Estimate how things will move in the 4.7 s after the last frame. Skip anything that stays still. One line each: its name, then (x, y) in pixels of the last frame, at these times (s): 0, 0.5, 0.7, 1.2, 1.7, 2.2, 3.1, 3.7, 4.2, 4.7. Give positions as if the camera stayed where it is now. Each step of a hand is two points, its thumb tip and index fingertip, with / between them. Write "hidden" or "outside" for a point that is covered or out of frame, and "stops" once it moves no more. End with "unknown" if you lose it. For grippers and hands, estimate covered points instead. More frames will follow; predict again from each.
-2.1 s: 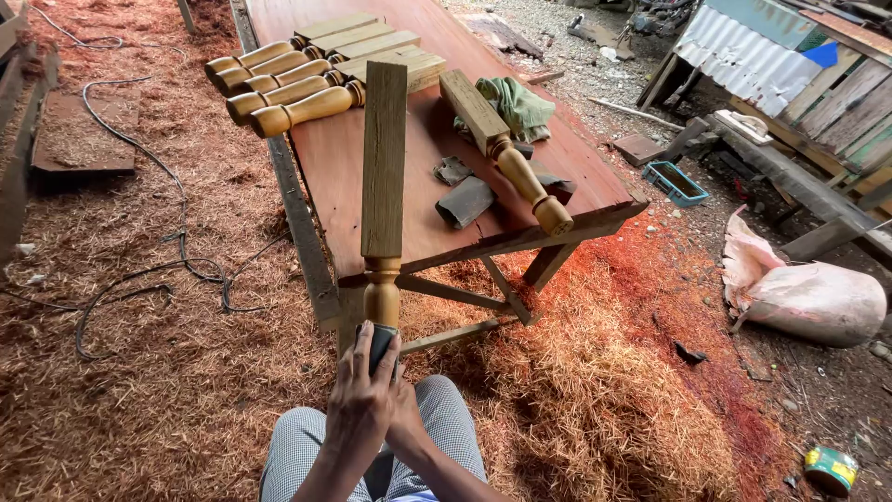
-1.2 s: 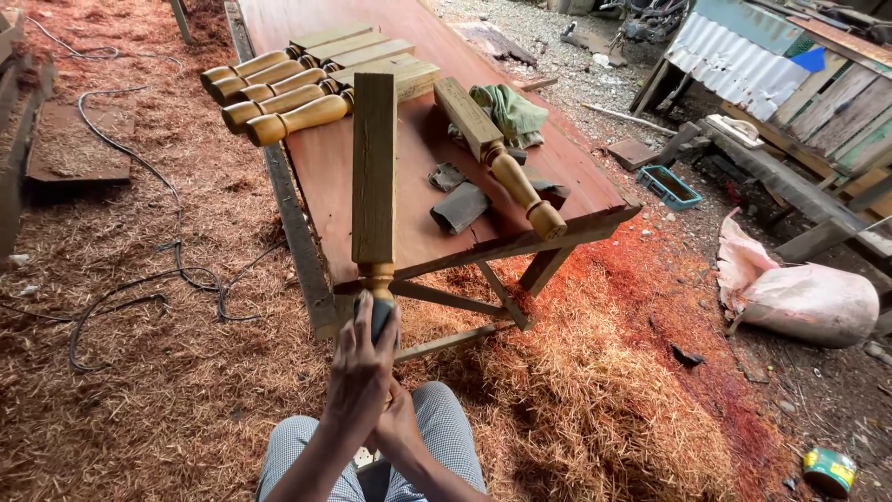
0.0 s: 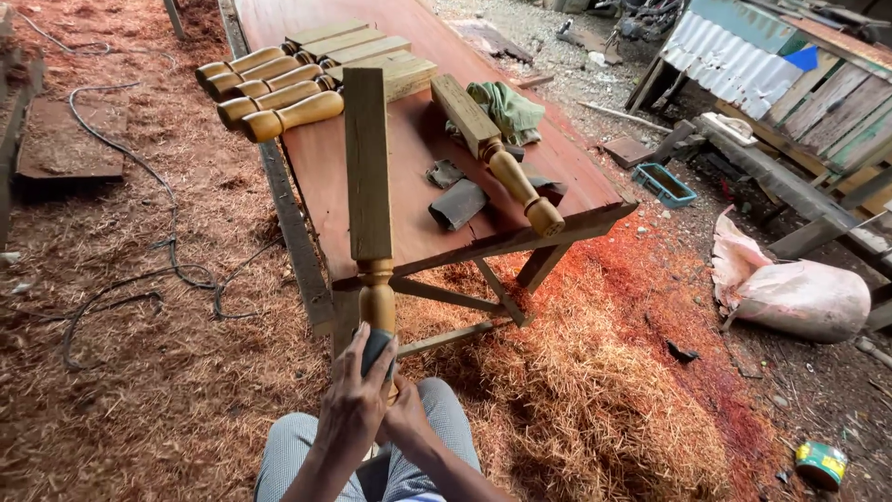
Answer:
turned wooden table leg: (372, 255) (383, 255) (383, 254) (387, 254) (388, 252) (384, 256) (387, 255) (397, 255) (395, 254) (408, 248)
dark folded sandpaper piece: (378, 353) (386, 335) (387, 342) (391, 356) (390, 305) (391, 303) (390, 329) (399, 317) (399, 306) (412, 290)
left hand: (391, 376)/(392, 340) (399, 356)/(401, 324) (399, 364)/(400, 330) (396, 375)/(403, 343) (395, 330)/(400, 293) (397, 321)/(399, 287) (397, 354)/(403, 317) (397, 346)/(407, 302) (397, 354)/(410, 295) (419, 305)/(419, 275)
right hand: (364, 402)/(368, 383) (373, 406)/(360, 392) (379, 400)/(364, 383) (383, 403)/(366, 372) (378, 395)/(360, 385) (367, 396)/(377, 370) (370, 404)/(373, 377) (371, 388)/(377, 380) (364, 384)/(374, 366) (396, 390)/(373, 394)

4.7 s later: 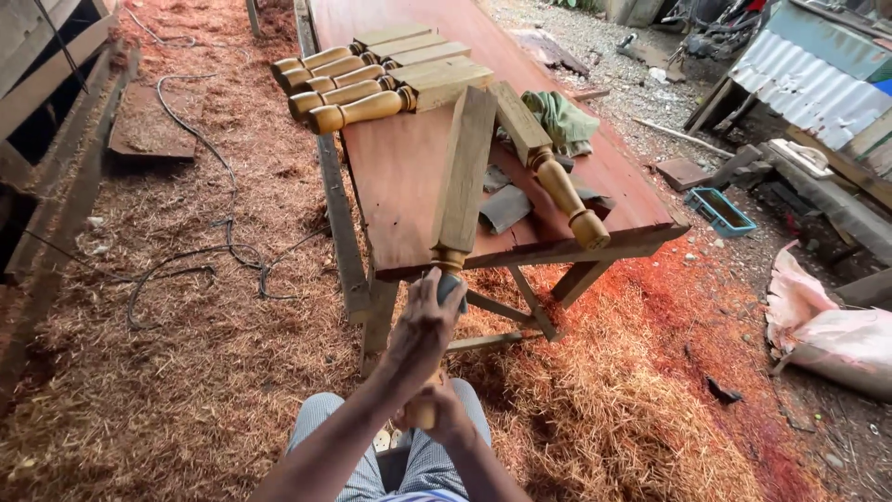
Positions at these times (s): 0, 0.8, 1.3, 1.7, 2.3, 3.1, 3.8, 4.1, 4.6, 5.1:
turned wooden table leg: (450, 251) (447, 273) (447, 274) (448, 273) (444, 275) (446, 276) (410, 275) (412, 287) stops
dark folded sandpaper piece: (450, 293) (444, 319) (442, 333) (436, 366) (442, 320) (434, 366) (412, 321) (405, 370) (409, 341) (402, 370)
left hand: (456, 308)/(459, 278) (442, 338)/(454, 307) (442, 359)/(455, 318) (436, 387)/(451, 354) (445, 343)/(457, 307) (430, 386)/(451, 351) (419, 346)/(423, 304) (414, 389)/(422, 356) (417, 361)/(428, 327) (411, 400)/(422, 357)
right hand: (423, 389)/(401, 390) (416, 412)/(396, 394) (417, 410)/(400, 391) (418, 411)/(405, 389) (401, 418)/(409, 395) (394, 437)/(416, 399) (375, 439)/(392, 399) (375, 450)/(388, 408) stops

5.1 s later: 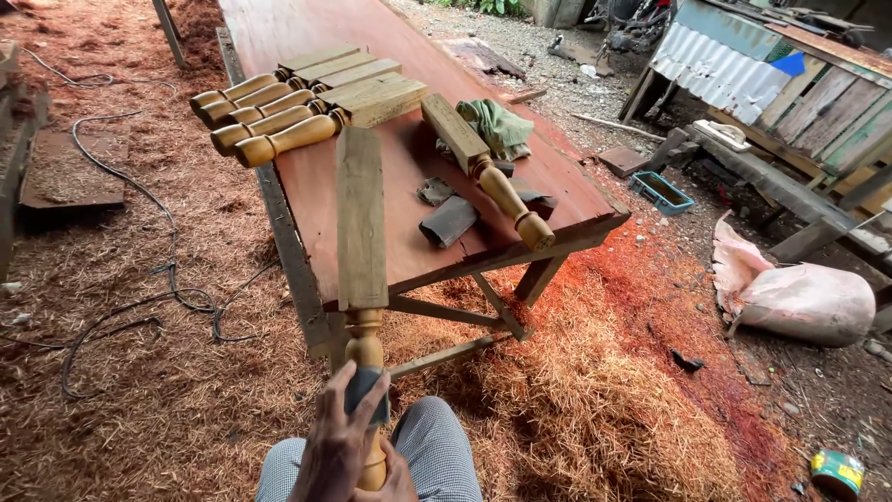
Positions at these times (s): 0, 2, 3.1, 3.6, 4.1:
dark folded sandpaper piece: (367, 393) (370, 380) (376, 354) (369, 399) (368, 404)
left hand: (380, 421)/(385, 377) (401, 393)/(389, 366) (407, 372)/(394, 347) (401, 416)/(388, 383) (401, 415)/(387, 385)

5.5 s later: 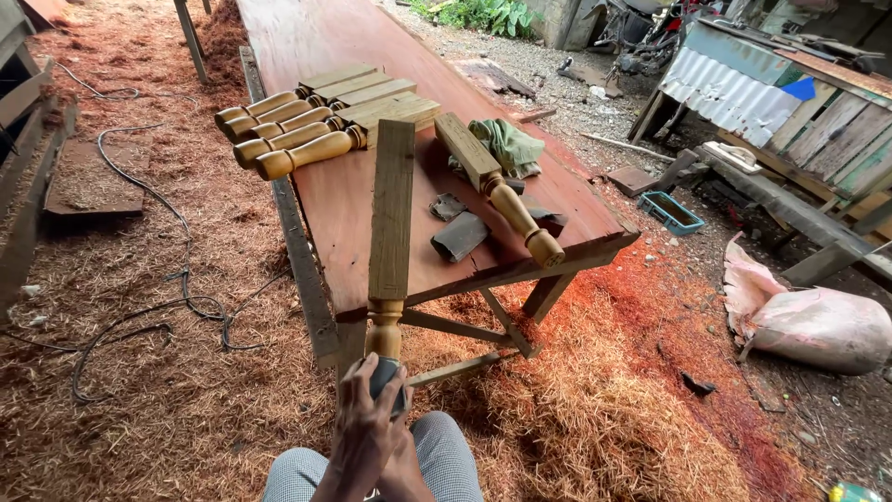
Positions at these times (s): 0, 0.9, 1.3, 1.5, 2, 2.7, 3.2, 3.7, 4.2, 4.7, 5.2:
turned wooden table leg: (387, 296) (387, 291) (384, 293) (384, 291) (387, 297) (397, 300) (402, 294) (393, 302) (389, 310) stops
dark folded sandpaper piece: (386, 382) (391, 341) (382, 383) (388, 342) (385, 353) (394, 350) (395, 345) (383, 392) (385, 402) (382, 374) (383, 368)
left hand: (409, 387)/(399, 360) (415, 361)/(403, 332) (409, 390)/(396, 365) (412, 358)/(399, 333) (411, 370)/(399, 343) (415, 364)/(403, 340) (419, 358)/(407, 339) (410, 400)/(398, 376) (410, 411)/(396, 384) (409, 390)/(395, 366) (409, 378)/(396, 355)
right hand: (349, 432)/(363, 408) (349, 436)/(374, 402) (347, 437)/(364, 404) (345, 440)/(365, 410) (346, 449)/(359, 422) (362, 455)/(367, 429) (372, 460)/(365, 430) (367, 460)/(375, 428) (369, 471)/(366, 444) (359, 473)/(362, 443) (358, 475)/(359, 450)

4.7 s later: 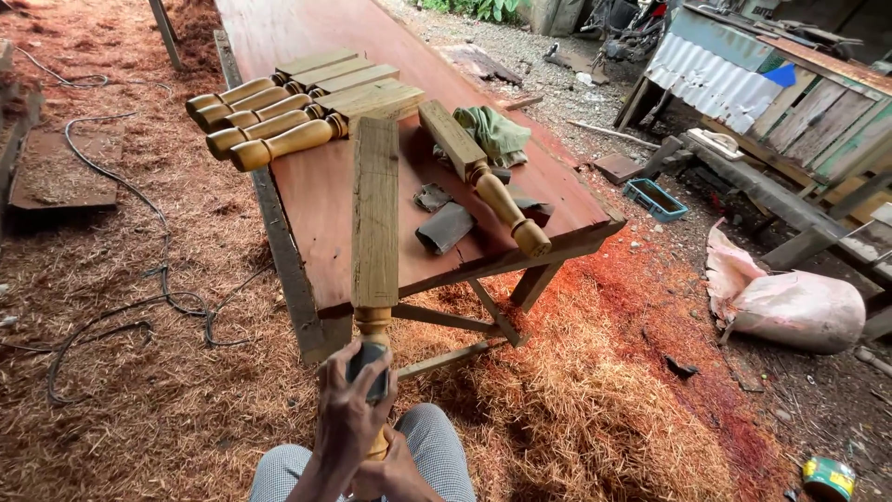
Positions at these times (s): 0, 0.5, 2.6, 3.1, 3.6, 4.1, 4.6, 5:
turned wooden table leg: (374, 303) (377, 307) hidden (380, 316) (375, 316) stops
dark folded sandpaper piece: (369, 368) (371, 362) (364, 388) (376, 373) (368, 392) (361, 418) (361, 418) (367, 370)
left hand: (397, 383)/(382, 359) (396, 371)/(383, 348) (389, 398)/(380, 375) (399, 387)/(387, 364) (395, 404)/(384, 382) (390, 429)/(378, 401) (385, 423)/(376, 396) (392, 384)/(384, 360)

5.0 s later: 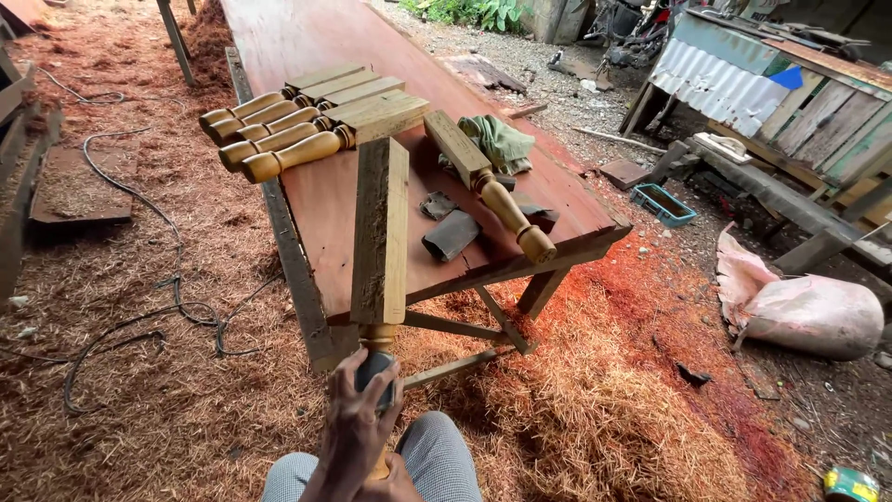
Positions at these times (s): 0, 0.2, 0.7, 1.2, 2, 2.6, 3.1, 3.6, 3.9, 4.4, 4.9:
turned wooden table leg: (378, 321) (373, 322) (388, 309) (385, 287) (403, 290) (399, 286) (394, 290) stops
dark folded sandpaper piece: (375, 375) (363, 426) (381, 387) (386, 337) (400, 337) (394, 343) (380, 417) (350, 406) (344, 415) stops
left hand: (400, 389)/(391, 365) (391, 432)/(383, 408) (406, 395)/(398, 374) (411, 346)/(398, 327) (421, 348)/(409, 321) (418, 357)/(405, 334) (400, 423)/(393, 397) (355, 415)/(358, 389) (345, 415)/(354, 391) (336, 413)/(350, 392) (352, 413)/(357, 389)
right hand: (359, 483)/(355, 466) (357, 479)/(350, 458) (375, 472)/(363, 447) (383, 439)/(360, 446) (380, 419)/(384, 398) (380, 416)/(386, 398) (392, 413)/(374, 416) (381, 398)/(367, 401) (384, 333)/(365, 344) (378, 311)/(365, 310) (381, 314)/(370, 315)

